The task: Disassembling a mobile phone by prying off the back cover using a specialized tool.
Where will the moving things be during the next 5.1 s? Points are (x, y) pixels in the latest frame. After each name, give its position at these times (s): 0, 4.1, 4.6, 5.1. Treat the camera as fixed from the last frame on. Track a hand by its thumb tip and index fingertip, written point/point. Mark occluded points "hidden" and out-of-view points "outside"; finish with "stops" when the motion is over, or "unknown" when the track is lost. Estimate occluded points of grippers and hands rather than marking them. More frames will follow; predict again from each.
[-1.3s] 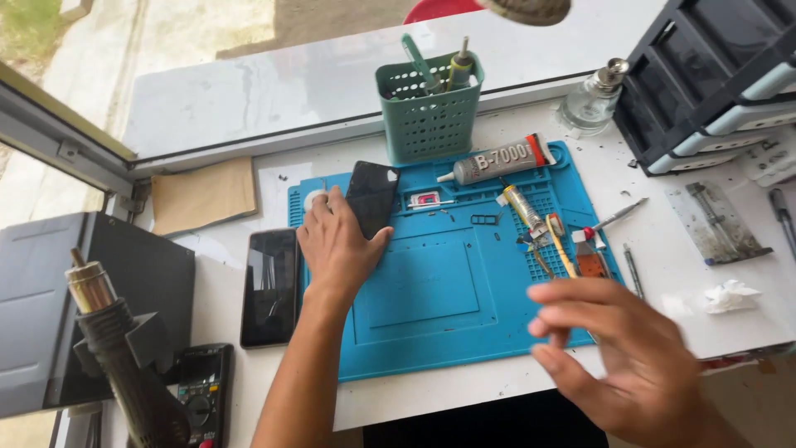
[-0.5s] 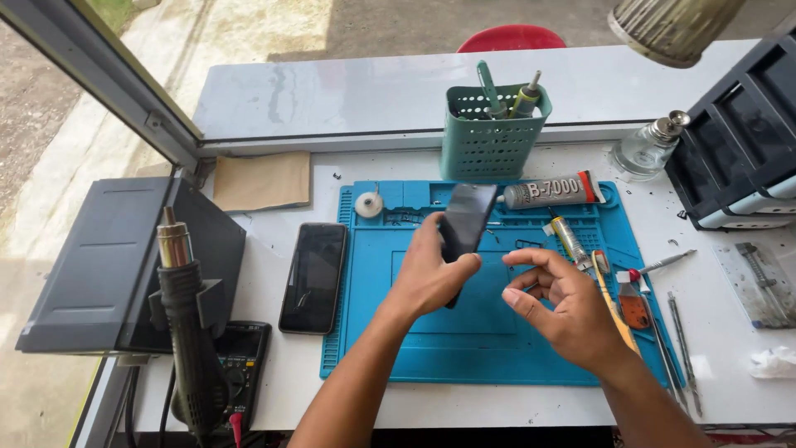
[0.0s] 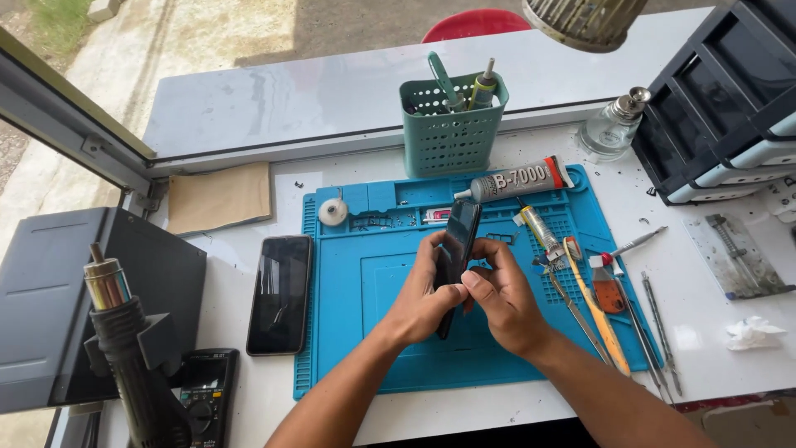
black smartphone with stickers on its back: (456, 259) (434, 268) (431, 264) (425, 260)
left hand: (468, 294)/(466, 243) (424, 265)/(461, 237) (417, 259)/(456, 233) (411, 257)/(448, 230)

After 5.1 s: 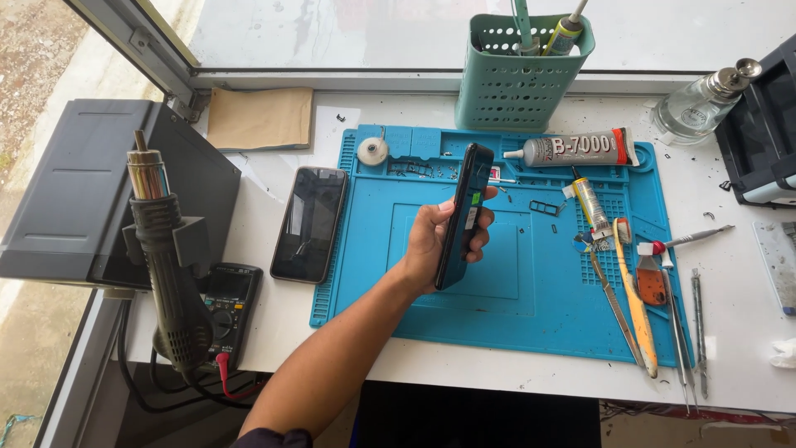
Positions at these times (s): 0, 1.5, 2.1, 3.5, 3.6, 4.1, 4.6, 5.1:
black smartphone with stickers on its back: (464, 217) (477, 217) (479, 215) (485, 239) (484, 239) (481, 239) (495, 227) (451, 185)
left hand: (452, 209)/(494, 189) (487, 207)/(483, 186) (494, 208)/(479, 173) (486, 217)/(512, 242) (483, 214)/(510, 247) (479, 213)/(504, 251) (457, 247)/(490, 173) (446, 204)/(472, 178)
right hand: (736, 252)/(742, 226) (505, 208)/(502, 204) (505, 207)/(507, 202) (503, 205)/(508, 214) (501, 205)/(507, 216) (496, 214)/(505, 221) (525, 214)/(500, 210) (484, 228)/(486, 202)

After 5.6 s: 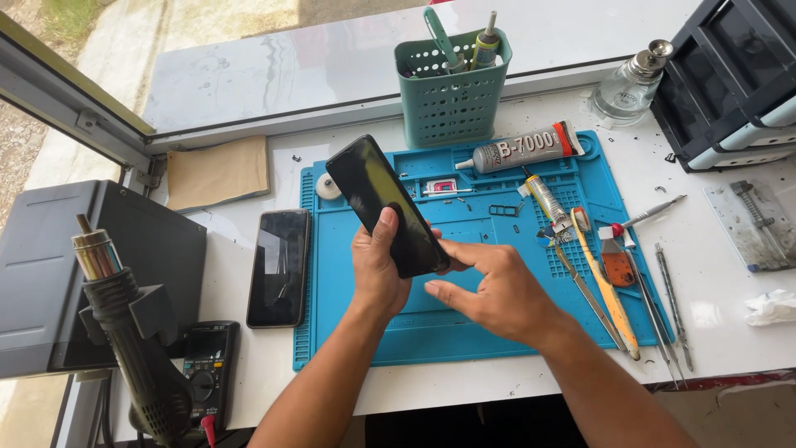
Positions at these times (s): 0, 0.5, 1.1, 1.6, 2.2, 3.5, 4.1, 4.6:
black smartphone with stickers on its back: (386, 207) (392, 209) (398, 211) (406, 213) (396, 206) (385, 203) stops
orange-handled pry blade: (617, 265) hidden hidden hidden (470, 242) (454, 244) (496, 221) hidden
left hand: (388, 208)/(406, 213) (392, 213)/(399, 205) (399, 216)/(406, 212) (414, 218)/(417, 211) (417, 210)/(406, 223) (425, 215)/(407, 217) (415, 207)/(405, 214) (414, 207)/(404, 215)
right hand: (435, 277)/(429, 240) (611, 260)/(616, 276) (628, 244)/(634, 278) (556, 198)/(553, 210) (455, 241)/(450, 246) (449, 241)/(446, 249) (482, 214)/(480, 212) (484, 195)/(459, 196)

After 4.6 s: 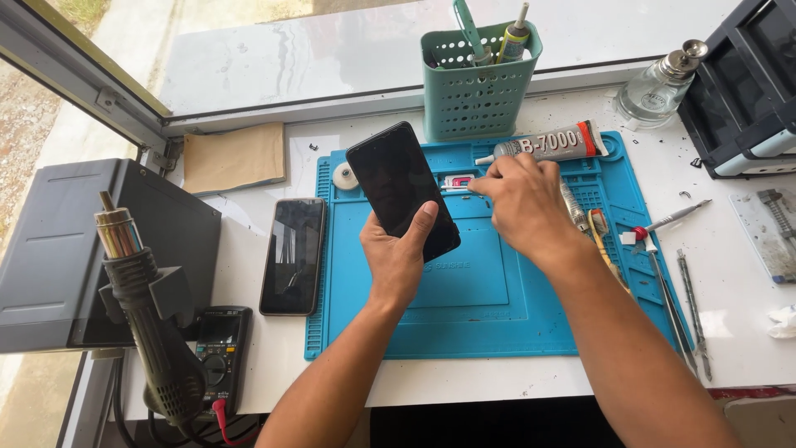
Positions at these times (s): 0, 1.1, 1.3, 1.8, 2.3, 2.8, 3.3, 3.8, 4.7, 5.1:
black smartphone with stickers on its back: (402, 193) (417, 198) (425, 202) (427, 202) (436, 206) (412, 196) (408, 194) (378, 182) (384, 186) (409, 200)
small black SIM tray: hidden hidden hidden hidden (477, 246) (486, 234) (508, 217) (501, 207) hidden hidden
left hand: (437, 198)/(426, 206) (450, 201)/(432, 212) (458, 209)/(438, 217) (460, 208)/(440, 218) (467, 214)/(447, 223) (446, 199)/(427, 211) (443, 197)/(426, 205) (411, 182)/(398, 193) (411, 189)/(400, 195) (441, 206)/(426, 210)
right hand: (504, 191)/(478, 190) (469, 242)/(461, 236) (476, 249)/(470, 244) (479, 250)/(469, 247) (484, 248)/(474, 252) (501, 230)/(483, 222) (526, 218)/(520, 213) (516, 207)/(512, 207) (452, 220)/(437, 220) (465, 247)/(454, 249)

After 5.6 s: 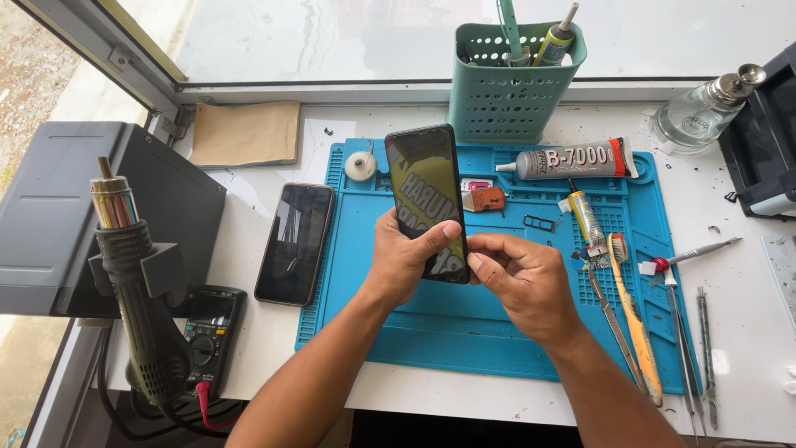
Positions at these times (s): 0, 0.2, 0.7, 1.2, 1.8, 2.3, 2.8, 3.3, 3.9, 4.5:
black smartphone with stickers on its back: (428, 204) (438, 209) (468, 236) (484, 251) (490, 257) (491, 259) (482, 253) (461, 257) (451, 247) (460, 263)
left hand: (461, 224)/(443, 220) (473, 228)/(452, 222) (502, 257)/(483, 247) (513, 277)/(491, 264) (515, 287)/(494, 273) (513, 293)/(493, 276) (513, 258)/(496, 253) (489, 238)/(471, 236) (476, 213)/(465, 226) (489, 233)/(473, 240)
right hand: (473, 255)/(463, 247) (479, 248)/(469, 238) (504, 247)/(506, 190) (524, 237)/(536, 179) (533, 234)/(540, 182) (543, 230)/(544, 195) (535, 226)/(533, 194) (508, 231)/(501, 189) (490, 251)/(490, 193) (497, 251)/(497, 192)

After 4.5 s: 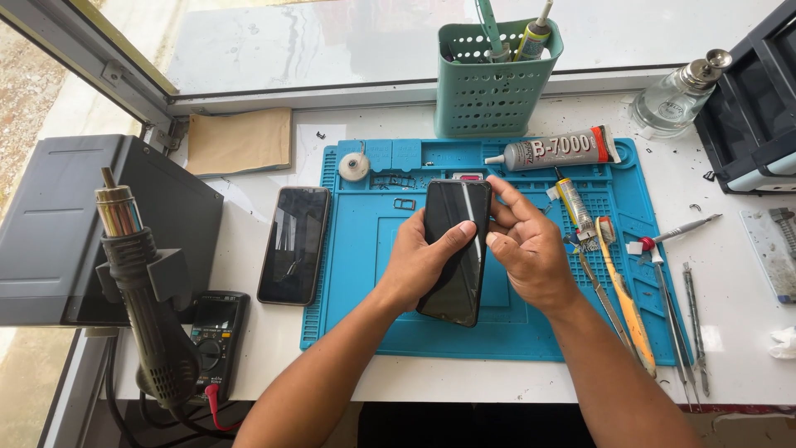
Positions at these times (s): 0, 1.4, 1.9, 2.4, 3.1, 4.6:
black smartphone with stickers on its back: (454, 251) (442, 275) (444, 284) (435, 282) (437, 262) (436, 278)
left hand: (480, 219)/(465, 228) (478, 291)/(463, 249) (470, 317)/(464, 269) (461, 322)/(458, 273) (470, 286)/(459, 240) (469, 312)/(465, 262)
right hand: (489, 238)/(485, 181) (509, 244)/(495, 224) (509, 273)/(469, 229) (503, 278)/(465, 231) (502, 242)/(473, 214) (500, 264)/(477, 238)

